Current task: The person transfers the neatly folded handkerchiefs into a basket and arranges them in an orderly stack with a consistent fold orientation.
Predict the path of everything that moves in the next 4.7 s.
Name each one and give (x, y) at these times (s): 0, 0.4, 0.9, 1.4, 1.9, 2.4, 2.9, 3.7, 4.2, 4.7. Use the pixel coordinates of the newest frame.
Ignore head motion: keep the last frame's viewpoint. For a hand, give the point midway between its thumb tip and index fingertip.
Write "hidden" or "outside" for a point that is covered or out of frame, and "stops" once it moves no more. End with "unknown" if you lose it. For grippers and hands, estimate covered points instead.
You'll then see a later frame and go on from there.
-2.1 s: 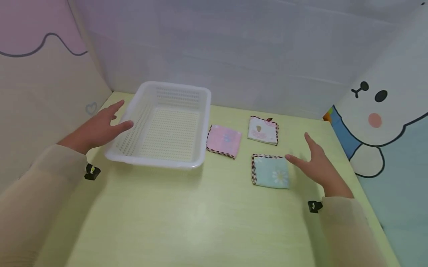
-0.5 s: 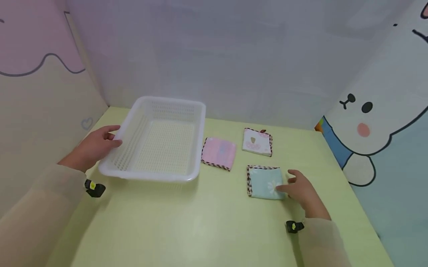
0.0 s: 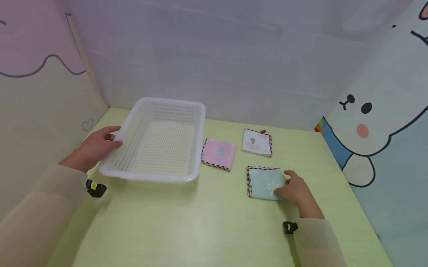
light blue daisy handkerchief: (265, 183) (265, 183) (266, 183) (265, 182) (264, 182) (260, 180) (260, 174) (258, 165) (253, 156) (242, 145)
right hand: (279, 181) (278, 182) (281, 179) (278, 178) (275, 179) (272, 177) (270, 168) (267, 156) (260, 148) (249, 137)

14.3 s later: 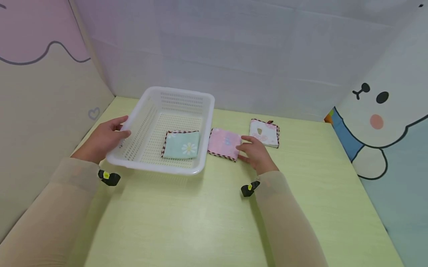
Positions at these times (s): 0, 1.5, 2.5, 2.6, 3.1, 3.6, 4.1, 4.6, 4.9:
pink handkerchief: (224, 145) (223, 144) (225, 143) (225, 143) (225, 143) (225, 142) (224, 142) (228, 137) (230, 131)
right hand: (238, 141) (234, 146) (233, 142) (233, 142) (233, 142) (233, 140) (232, 137) (235, 130) (237, 124)

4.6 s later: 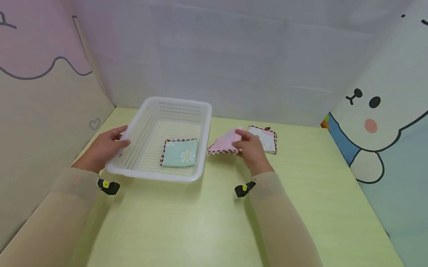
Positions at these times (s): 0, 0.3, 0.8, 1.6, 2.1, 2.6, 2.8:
pink handkerchief: (226, 143) (228, 137) (227, 127) (213, 125) (202, 124) (190, 119) (186, 117)
right hand: (233, 136) (235, 130) (235, 120) (220, 117) (208, 114) (197, 108) (192, 107)

